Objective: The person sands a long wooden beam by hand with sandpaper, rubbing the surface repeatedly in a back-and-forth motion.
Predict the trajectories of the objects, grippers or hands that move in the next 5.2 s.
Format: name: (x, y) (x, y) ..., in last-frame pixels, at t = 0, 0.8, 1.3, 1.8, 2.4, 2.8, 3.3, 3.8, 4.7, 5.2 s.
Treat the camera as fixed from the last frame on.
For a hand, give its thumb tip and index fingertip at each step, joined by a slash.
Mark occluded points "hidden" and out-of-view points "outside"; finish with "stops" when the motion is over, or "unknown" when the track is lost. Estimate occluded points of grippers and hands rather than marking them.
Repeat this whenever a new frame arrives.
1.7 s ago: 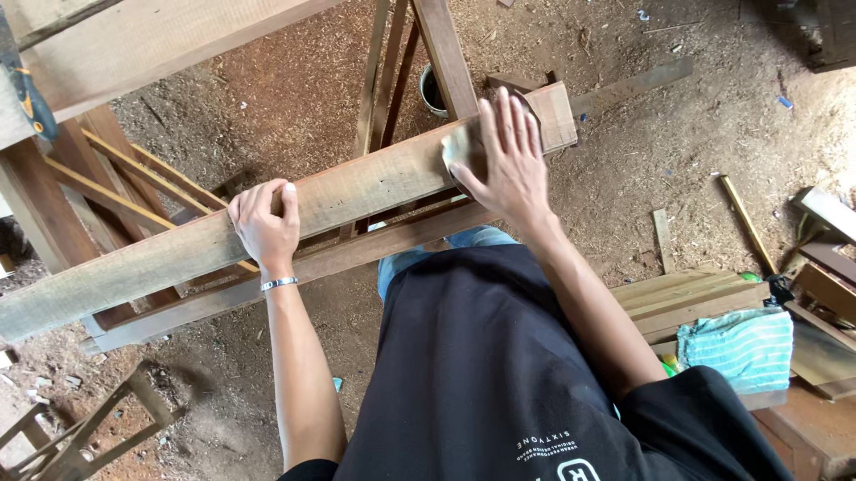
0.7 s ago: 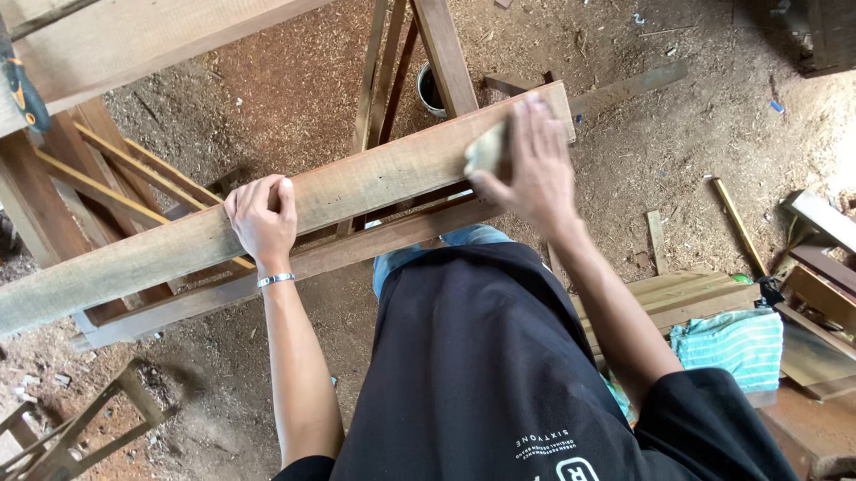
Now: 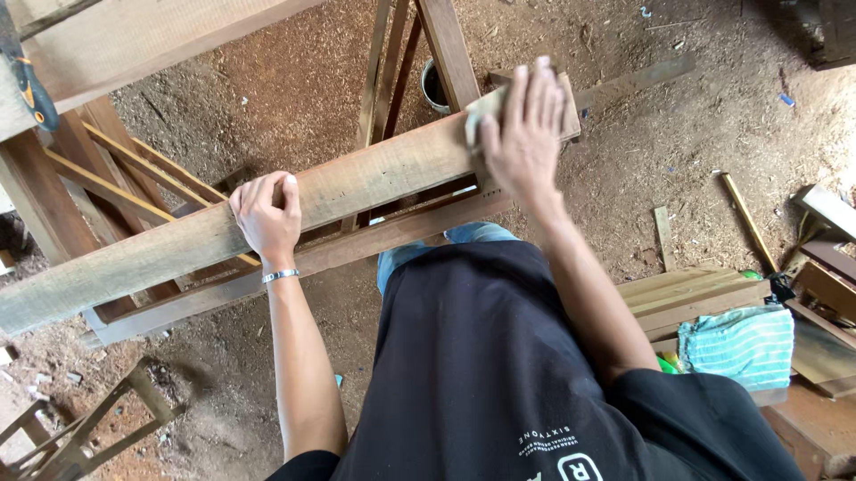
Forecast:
folded greenish-brown sandpaper: (514, 115) (538, 119) (547, 116) (522, 141) (537, 118) (521, 119) (537, 118) (453, 143) (474, 143) (402, 156)
left hand: (288, 178)/(288, 178) (288, 176)/(288, 176) (289, 176)/(289, 175) (289, 175)/(288, 174) (290, 174)/(291, 173) (290, 175)/(289, 174) (290, 174)/(290, 173) (287, 175)/(287, 174) (280, 211)/(267, 200) (296, 248)/(262, 226)
right hand: (492, 108)/(530, 64) (504, 129)/(557, 75) (505, 121)/(561, 71) (525, 122)/(541, 80) (525, 106)/(555, 62) (505, 101)/(544, 53) (510, 114)/(554, 65) (445, 138)/(458, 91) (445, 149)/(458, 93) (379, 174)/(372, 116)

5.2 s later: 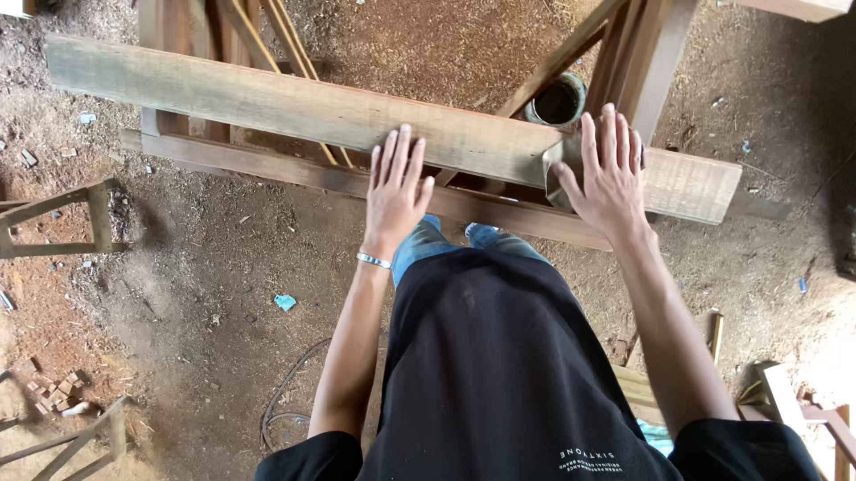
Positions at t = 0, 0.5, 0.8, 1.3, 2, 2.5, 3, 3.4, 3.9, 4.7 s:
folded greenish-brown sandpaper: (590, 163) (556, 155) (515, 120) (488, 125) (482, 134) (479, 116) (429, 130) (480, 132) (415, 122) (351, 132)
left hand: (428, 178)/(419, 139) (399, 172)/(394, 135) (389, 177)/(384, 140) (485, 179)/(491, 134) (519, 150)/(523, 103) (516, 155)/(521, 118) (468, 141)/(457, 104) (514, 172)/(519, 132) (457, 150)/(455, 110) (387, 155)/(387, 119)
right hand: (557, 165)/(590, 113) (529, 147)/(566, 103) (494, 114)/(526, 73) (523, 124)/(542, 87) (584, 106)/(599, 77) (555, 114)/(562, 80) (563, 113)/(568, 85) (562, 112)/(565, 86) (556, 115)/(556, 95) (563, 112)/(565, 91)

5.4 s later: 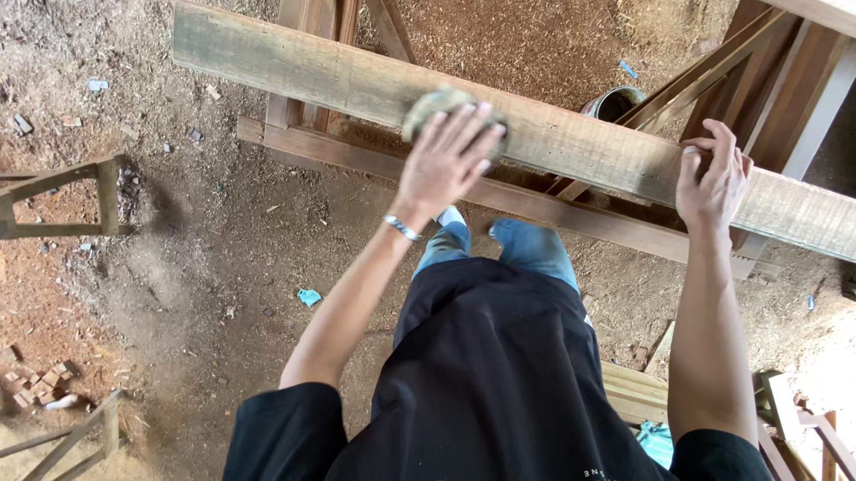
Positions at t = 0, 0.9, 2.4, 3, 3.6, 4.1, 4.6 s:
folded greenish-brown sandpaper: (452, 123) (424, 116) (389, 89) (345, 78) (344, 66) (246, 48) (267, 41)
left hand: (487, 161)/(498, 124) (468, 130)/(465, 90) (423, 124)/(429, 86) (379, 108)/(379, 66) (383, 89)/(375, 43) (290, 64)/(281, 24) (317, 56)/(304, 14)
right hand: (700, 153)/(709, 126) (496, 176)/(534, 101) (514, 93)/(529, 83) (513, 90)/(527, 86) stops

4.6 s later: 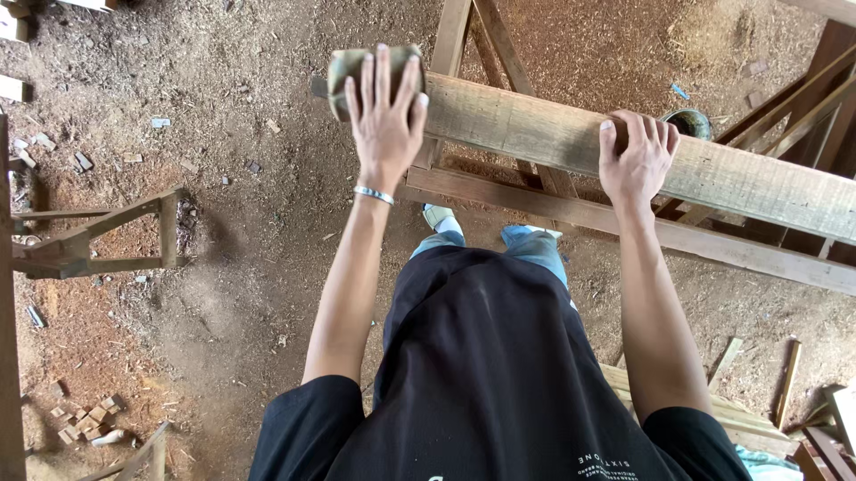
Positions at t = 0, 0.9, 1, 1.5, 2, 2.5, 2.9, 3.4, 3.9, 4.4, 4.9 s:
folded greenish-brown sandpaper: (376, 83) (432, 109) (415, 105) (412, 97) (373, 87) (372, 91) (403, 105) (372, 93) (366, 89) (428, 98) (370, 91)
left hand: (421, 94)/(411, 56) (473, 133)/(471, 91) (454, 133)/(450, 92) (458, 108)/(447, 68) (427, 96)/(409, 58) (419, 110)/(409, 69) (447, 129)/(440, 88) (419, 105)/(402, 65) (415, 97)/(410, 80) (480, 115)/(480, 75) (419, 103)/(390, 60)

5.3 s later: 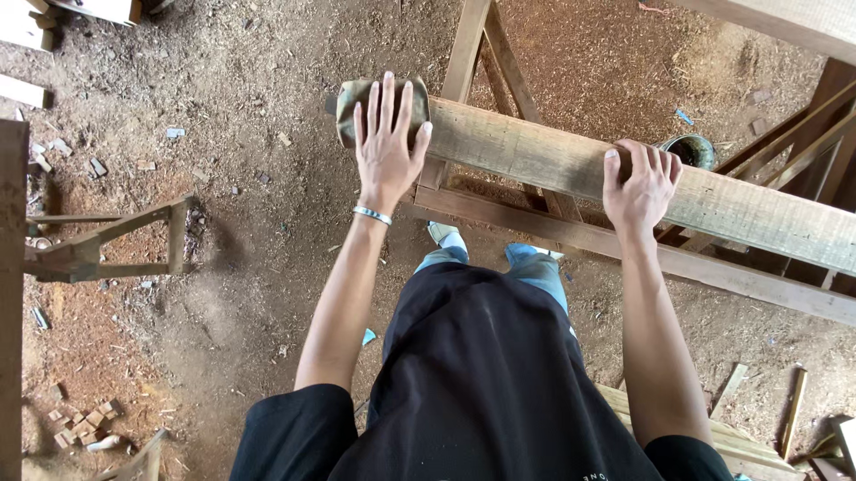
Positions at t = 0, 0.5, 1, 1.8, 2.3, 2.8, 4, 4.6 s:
folded greenish-brown sandpaper: (381, 111) (356, 83) (356, 74) (351, 103) (348, 106) (348, 70) (348, 93) (369, 82)
left hand: (426, 121)/(404, 78) (388, 88)/(354, 53) (376, 70)/(347, 42) (365, 107)/(334, 84) (365, 112)/(328, 84) (365, 72)/(330, 44) (366, 100)/(326, 68) (384, 94)/(368, 63)

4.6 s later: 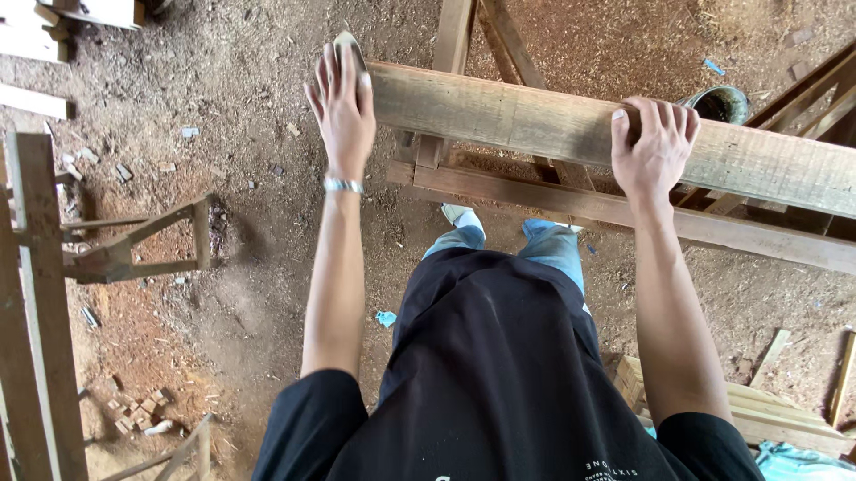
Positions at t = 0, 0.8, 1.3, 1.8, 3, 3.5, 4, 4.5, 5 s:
folded greenish-brown sandpaper: (348, 64) (399, 83) (389, 88) (425, 99) (509, 130) (506, 118) (387, 92) (404, 110) (533, 150)
left hand: (365, 76)/(345, 43) (453, 100)/(439, 60) (433, 104)/(423, 66) (460, 129)/(455, 90) (546, 158)/(544, 119) (552, 136)/(557, 102) (428, 102)/(393, 59) (447, 121)/(412, 78) (563, 189)/(561, 133)
right hand: (623, 112)/(631, 108) (629, 110)/(636, 103) (629, 112)/(639, 105) (631, 113)/(640, 103) (688, 136)/(708, 106) (687, 138)/(691, 125) (684, 144)/(700, 119) (700, 151)/(722, 135) (727, 155)/(727, 160)

